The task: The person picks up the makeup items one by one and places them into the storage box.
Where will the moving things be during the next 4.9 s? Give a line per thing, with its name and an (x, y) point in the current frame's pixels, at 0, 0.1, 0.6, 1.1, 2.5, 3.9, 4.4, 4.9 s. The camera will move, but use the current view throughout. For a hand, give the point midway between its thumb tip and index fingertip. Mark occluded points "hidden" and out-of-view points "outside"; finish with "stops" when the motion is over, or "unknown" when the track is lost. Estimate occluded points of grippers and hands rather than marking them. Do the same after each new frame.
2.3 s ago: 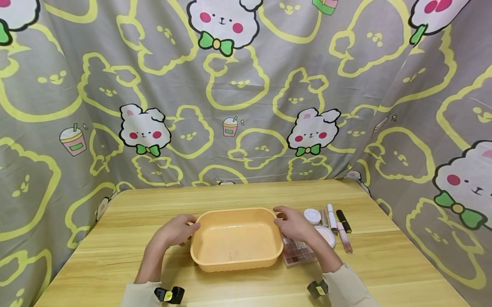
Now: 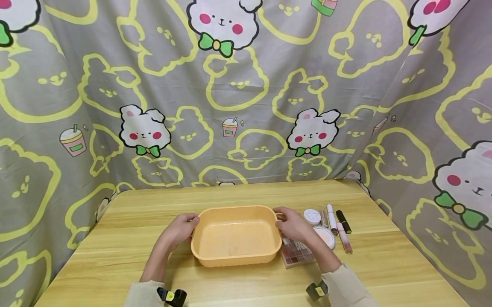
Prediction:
right hand: (275, 218) (274, 218) (274, 217) (274, 218) (291, 219) (291, 239) stops

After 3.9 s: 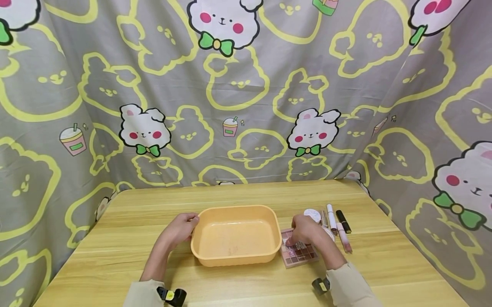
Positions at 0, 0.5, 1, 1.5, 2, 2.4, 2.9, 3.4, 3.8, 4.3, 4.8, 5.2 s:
square eyeshadow palette: (298, 247) (298, 247) (297, 245) (297, 244) (296, 243) (294, 242) (295, 240) (294, 239) (294, 239) (294, 239) (293, 236) (295, 234)
right hand: (291, 239) (291, 239) (291, 236) (292, 241) (292, 239) (291, 240) (291, 239) (291, 239) (291, 238) (292, 234) (293, 227) (298, 220)

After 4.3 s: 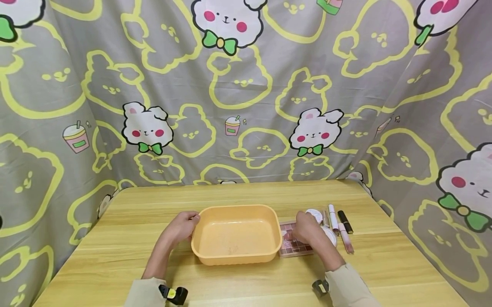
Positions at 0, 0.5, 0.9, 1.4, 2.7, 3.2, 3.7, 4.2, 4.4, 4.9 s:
square eyeshadow palette: (296, 239) (295, 236) (297, 234) (297, 232) (296, 231) (296, 227) (298, 221) (300, 212) (299, 210) (293, 211)
right hand: (293, 234) (295, 227) (300, 220) (299, 216) (300, 219) (301, 216) (304, 210) (308, 201) (309, 199) (301, 199)

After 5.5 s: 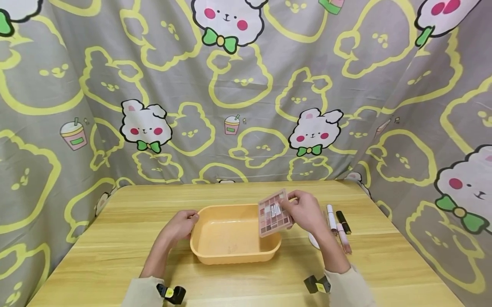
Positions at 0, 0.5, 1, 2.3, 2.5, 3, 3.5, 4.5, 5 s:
square eyeshadow palette: (275, 213) (258, 219) (241, 228) (230, 232) (230, 232) (228, 232) (221, 234) stops
right hand: (283, 202) (265, 207) (248, 216) (235, 223) (236, 227) (234, 228) (232, 229) (229, 233) (232, 238)

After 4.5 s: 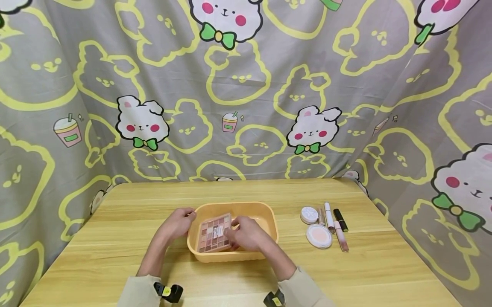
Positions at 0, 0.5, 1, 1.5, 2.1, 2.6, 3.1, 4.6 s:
right hand: (227, 232) (230, 236) (230, 238) (230, 238) (238, 222) (256, 210) (268, 205) (313, 218)

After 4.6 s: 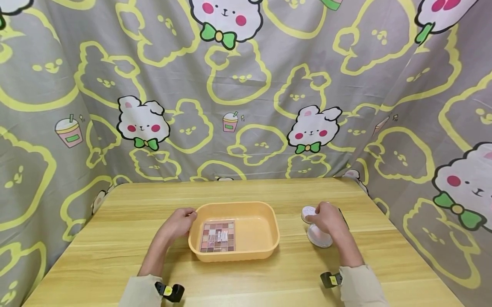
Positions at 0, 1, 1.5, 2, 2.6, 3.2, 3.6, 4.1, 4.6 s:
right hand: (314, 218) (316, 222) (317, 224) (316, 225) (315, 230) (315, 234) (314, 231) (319, 225) (322, 228)

